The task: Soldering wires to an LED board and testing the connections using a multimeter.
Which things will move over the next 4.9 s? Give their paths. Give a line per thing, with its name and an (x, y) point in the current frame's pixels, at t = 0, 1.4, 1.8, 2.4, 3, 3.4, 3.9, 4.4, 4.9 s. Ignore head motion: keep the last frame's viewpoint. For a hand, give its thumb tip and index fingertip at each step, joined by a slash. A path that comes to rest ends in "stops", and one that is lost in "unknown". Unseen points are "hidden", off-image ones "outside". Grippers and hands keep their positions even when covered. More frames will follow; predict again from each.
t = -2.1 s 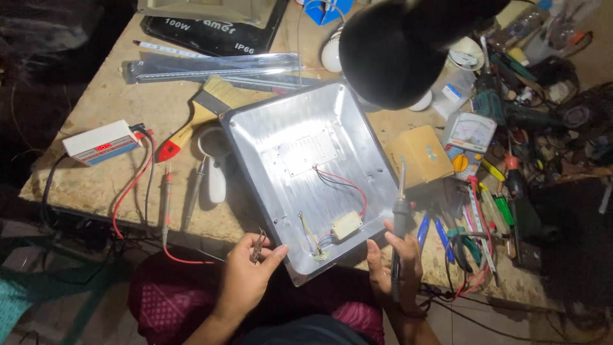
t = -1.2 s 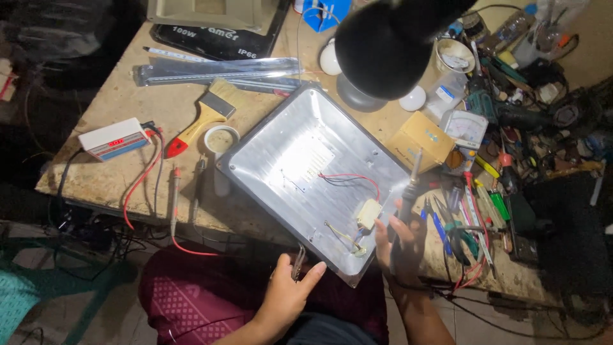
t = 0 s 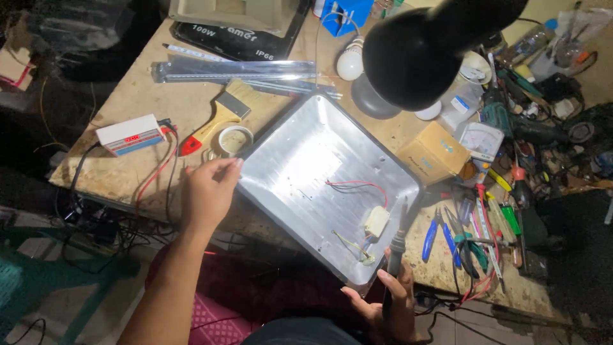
metal floodlight housing with LED board: (329, 190) (313, 160) stops
soldering iron: (396, 254) (437, 241) (416, 209) (362, 201) (346, 192) (344, 190) stops
left hand: (239, 164)/(238, 164) (195, 331)/(159, 335) (170, 340)/outside (287, 170)/(299, 162) (297, 156)/(304, 147) (296, 159)/(302, 147) (299, 165)/(304, 150) stops
right hand: (345, 292)/(381, 274) (433, 267)/(456, 246) (427, 216)/(421, 205) (356, 208)/(365, 198) (342, 200)/(349, 189) (341, 199)/(346, 188) (339, 197)/(344, 185) stops

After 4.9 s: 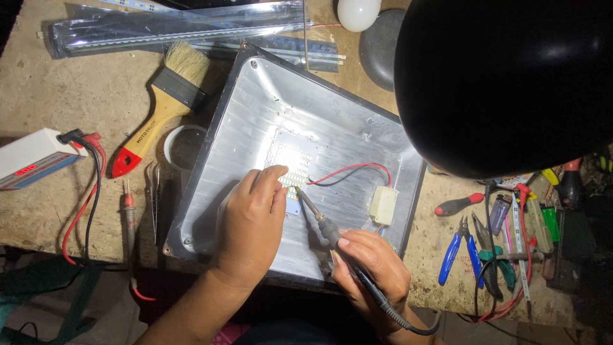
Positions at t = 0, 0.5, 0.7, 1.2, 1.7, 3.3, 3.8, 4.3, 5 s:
soldering iron: (340, 241) (339, 241) (338, 242) (342, 243) (338, 242) (601, 254) outside hidden hidden
left hand: (282, 190)/(285, 171) (283, 190)/(286, 172) (283, 189)/(286, 172) (283, 189)/(286, 171) (284, 191)/(287, 173) (265, 197)/(258, 206) unknown
right hand: (335, 255)/(341, 241) (336, 254)/(340, 242) (334, 253)/(340, 242) (338, 254)/(345, 243) (333, 254)/(340, 243) outside/(595, 260) outside (599, 290)/(593, 287) (383, 152)/(405, 118)

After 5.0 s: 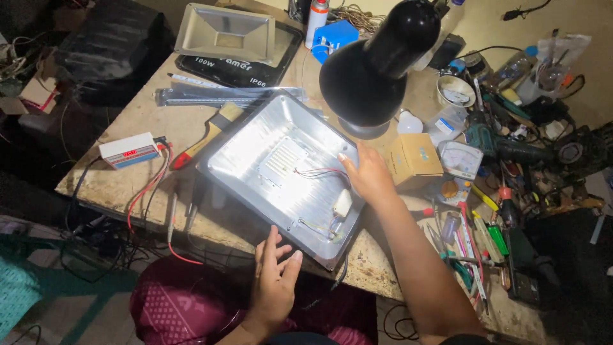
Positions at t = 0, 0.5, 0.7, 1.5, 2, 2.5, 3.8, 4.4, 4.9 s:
metal floodlight housing with LED board: (285, 177) (284, 178) (298, 187) (318, 181) stops
red test probe: (173, 211) (173, 211) (173, 211) (179, 202) (142, 222) (224, 210) (281, 178) (284, 181) (285, 182)
black test probe: (194, 201) (194, 201) (194, 201) (194, 201) (186, 195) (343, 211) (349, 175) stops
left hand: (295, 256)/(274, 227) (290, 267)/(267, 235) (261, 250)/(248, 222) (182, 227)/(167, 223) (136, 245)/(129, 222) (198, 250)/(225, 231) (298, 165)/(295, 160) (299, 170)/(296, 165) (299, 172)/(298, 166)
right hand: (342, 155)/(360, 141) (349, 156)/(360, 166) (347, 188)/(373, 186) (229, 232)/(228, 221) (186, 227)/(174, 218) (357, 234)/(351, 222) (344, 178)/(345, 172) (340, 177)/(340, 172) (340, 177)/(339, 173)

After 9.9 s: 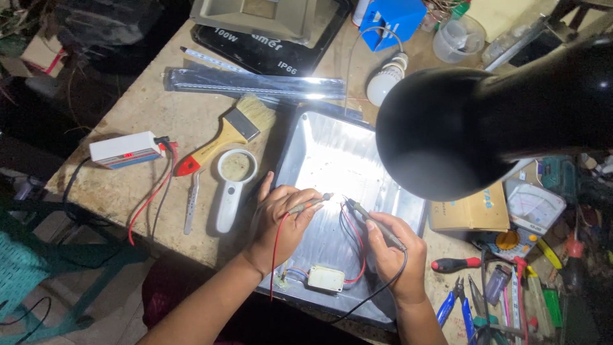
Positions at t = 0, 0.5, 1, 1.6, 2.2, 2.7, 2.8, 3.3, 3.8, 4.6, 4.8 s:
red test probe: (308, 204) (308, 204) (312, 204) (311, 205) (300, 202) (297, 201) (296, 201) (298, 202) stops

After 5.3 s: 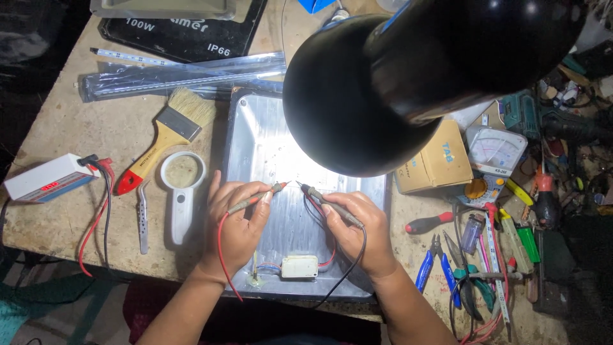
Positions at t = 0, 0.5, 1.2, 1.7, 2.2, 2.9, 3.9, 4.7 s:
red test probe: (257, 197) (265, 201) stops
black test probe: (331, 204) (343, 204) (341, 204) (341, 205) (341, 205) (360, 203) (362, 204) (353, 206)
left hand: (268, 197)/(267, 189) (276, 203)/(278, 193) stops
right hand: (326, 207)/(323, 198) (336, 203)/(334, 197) (335, 204)/(333, 198) (335, 204)/(333, 200) (335, 204)/(334, 200) (355, 199)/(355, 197) (356, 200)/(353, 198) (345, 202)/(344, 199)

